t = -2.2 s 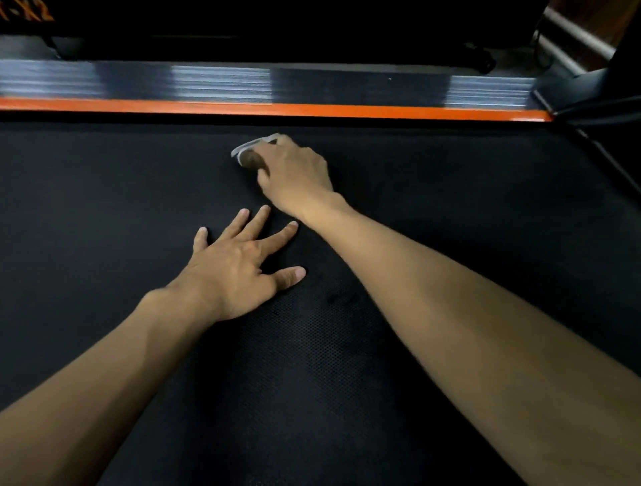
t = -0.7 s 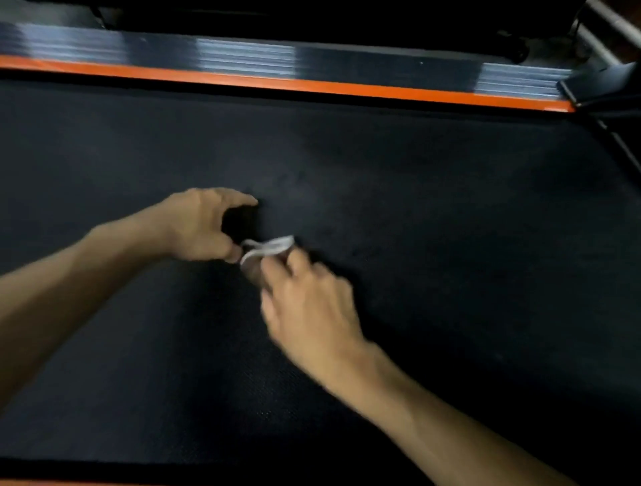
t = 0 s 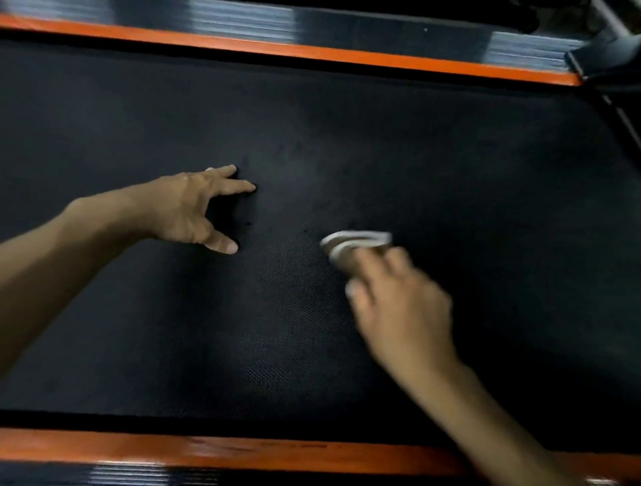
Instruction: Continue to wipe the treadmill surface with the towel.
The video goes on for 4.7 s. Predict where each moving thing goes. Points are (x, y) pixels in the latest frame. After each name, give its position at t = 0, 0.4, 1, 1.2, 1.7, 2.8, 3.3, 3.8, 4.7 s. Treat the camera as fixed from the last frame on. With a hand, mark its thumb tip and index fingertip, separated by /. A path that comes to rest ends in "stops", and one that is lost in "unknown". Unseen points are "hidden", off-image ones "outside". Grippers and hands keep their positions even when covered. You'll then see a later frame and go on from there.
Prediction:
brown towel with white trim: (355, 251) (272, 296) (250, 306) (241, 303) (270, 213) (205, 299) (274, 156) (270, 141) (347, 81)
left hand: (236, 250)/(255, 182) (234, 252)/(253, 183) (233, 250)/(253, 180) (234, 250)/(254, 181) (236, 250)/(256, 183) (208, 225)/(211, 164) stops
right hand: (337, 296)/(346, 272) (300, 331)/(300, 297) (266, 358)/(260, 319) (275, 325)/(264, 288) (277, 243)/(273, 220) (245, 320)/(229, 285) (278, 174)/(274, 155) (285, 155)/(285, 139) (358, 90)/(360, 87)

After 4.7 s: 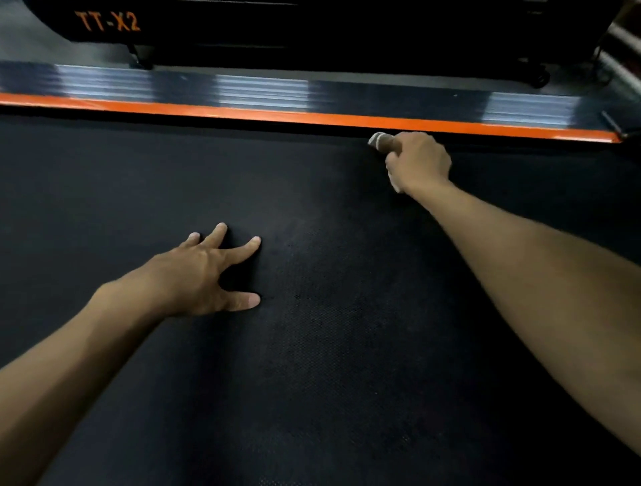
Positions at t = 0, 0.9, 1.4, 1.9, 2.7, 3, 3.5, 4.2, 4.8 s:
brown towel with white trim: (386, 146) (353, 137) (265, 237) (306, 234) (337, 352) (220, 454) (209, 452) (253, 271) (285, 221)
left hand: (260, 301)/(260, 235) (260, 302)/(260, 236) (257, 301)/(246, 232) (259, 304)/(250, 231) (251, 304)/(245, 244) (201, 321)/(221, 276) (190, 331)/(209, 284) (162, 302)/(191, 271) (137, 276)/(151, 239)
right hand: (398, 156)/(398, 151) (364, 150)/(370, 141) (283, 256)/(271, 236) (308, 267)/(298, 242) (331, 401)/(317, 359) outside/(213, 453) outside/(199, 456) (259, 293)/(251, 262) (289, 234)/(294, 216)

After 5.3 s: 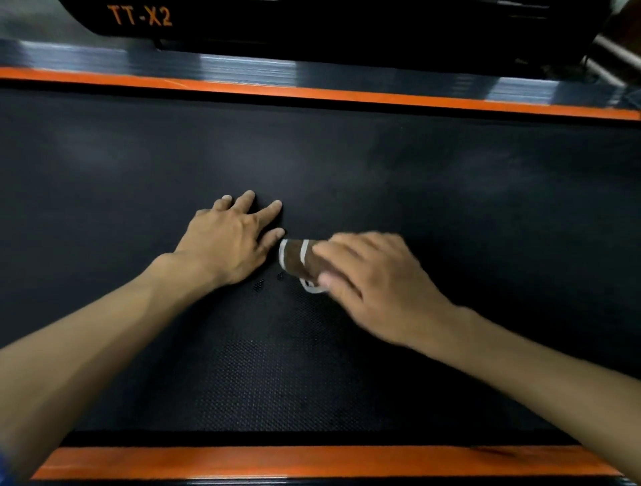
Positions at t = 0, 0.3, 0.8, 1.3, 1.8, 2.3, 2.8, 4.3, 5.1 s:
brown towel with white trim: (306, 263) (337, 210) (223, 335) (319, 213) (333, 223) (247, 417) (221, 412) (275, 185) (302, 148)
left hand: (282, 228)/(279, 195) (281, 229)/(279, 195) (250, 219)/(270, 192) (253, 220)/(270, 194) (251, 223)/(267, 196) (257, 222)/(268, 195) (254, 224)/(264, 197) (306, 231)/(297, 191) (306, 228)/(295, 191)
right hand: (323, 287)/(324, 247) (361, 222)/(352, 194) (258, 362)/(228, 327) (322, 228)/(329, 202) (362, 231)/(354, 215) (286, 407)/(246, 393) (245, 407)/(208, 380) (299, 191)/(279, 182) (322, 156)/(300, 141)

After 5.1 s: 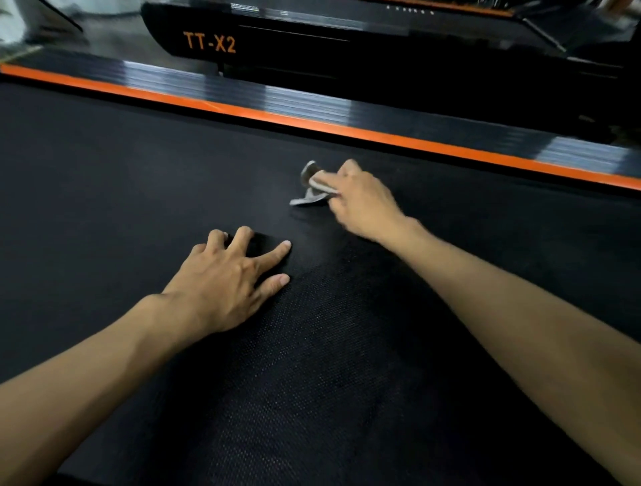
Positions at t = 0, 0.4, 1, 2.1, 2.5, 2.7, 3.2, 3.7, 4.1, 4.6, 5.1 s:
brown towel with white trim: (314, 184) (422, 168) (364, 196) (277, 206) (284, 195) (281, 194) (212, 448) (55, 446) (317, 219) (197, 263) (73, 310)
left hand: (289, 275)/(293, 230) (287, 276)/(293, 232) (221, 290)/(243, 260) (159, 241)/(177, 223) (138, 248)/(159, 229) (136, 243)/(158, 221) (139, 261)/(162, 229) (139, 259)/(165, 226) (148, 255)/(173, 226) (124, 251)/(153, 225) (120, 225)/(144, 202)
right hand: (334, 195)/(314, 177) (428, 181)/(434, 177) (384, 207)/(383, 184) (281, 227)/(274, 206) (309, 198)/(301, 181) (285, 210)/(277, 192) (250, 436)/(216, 420) (109, 434)/(80, 410) (316, 234)/(308, 215) (217, 267)/(202, 243) (114, 310)/(87, 285)

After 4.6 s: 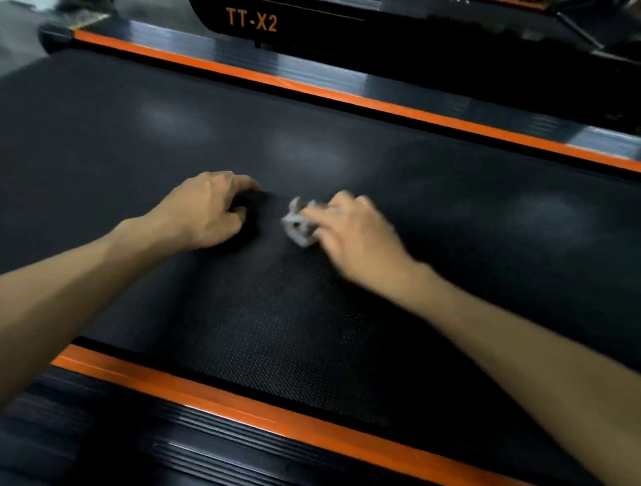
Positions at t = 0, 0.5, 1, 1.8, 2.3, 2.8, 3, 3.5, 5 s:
brown towel with white trim: (302, 222) (207, 255) (449, 165) (410, 173) (343, 174) (301, 166) (355, 148) (340, 174) (264, 262)
left hand: (240, 208)/(261, 187) (237, 184)/(254, 165) (280, 204)/(297, 186) (285, 192)/(294, 170) (299, 191)/(291, 163) (305, 189)/(295, 159) (305, 188)/(296, 158) (307, 198)/(297, 166) (214, 203)/(212, 163)
right hand: (322, 226)/(307, 205) (240, 257)/(216, 235) (460, 186)/(469, 167) (418, 188)/(420, 167) (374, 178)/(361, 161) (320, 176)/(306, 156) (370, 156)/(357, 138) (350, 193)/(340, 171) (281, 280)/(262, 249)

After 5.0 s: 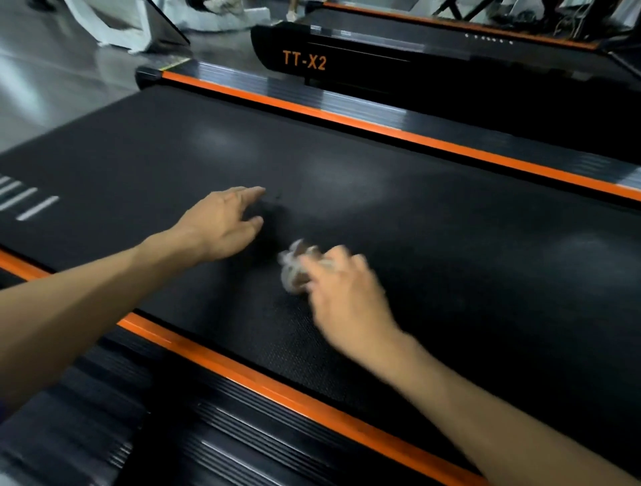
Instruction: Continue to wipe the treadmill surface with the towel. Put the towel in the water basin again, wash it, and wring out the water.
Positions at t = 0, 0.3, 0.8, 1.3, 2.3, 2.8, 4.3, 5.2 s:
brown towel with white trim: (298, 268) (225, 315) (273, 238) (336, 216) (315, 239) (236, 296) outside outside
left hand: (262, 214)/(263, 181) (242, 213)/(244, 180) (248, 214)/(251, 180) (254, 223)/(250, 192) (258, 230)/(255, 207) (221, 245)/(242, 222) outside outside
right hand: (312, 285)/(298, 256) (254, 312)/(229, 285) (287, 254)/(272, 229) (364, 223)/(350, 202) (327, 254)/(317, 228) (228, 292)/(220, 253) outside outside

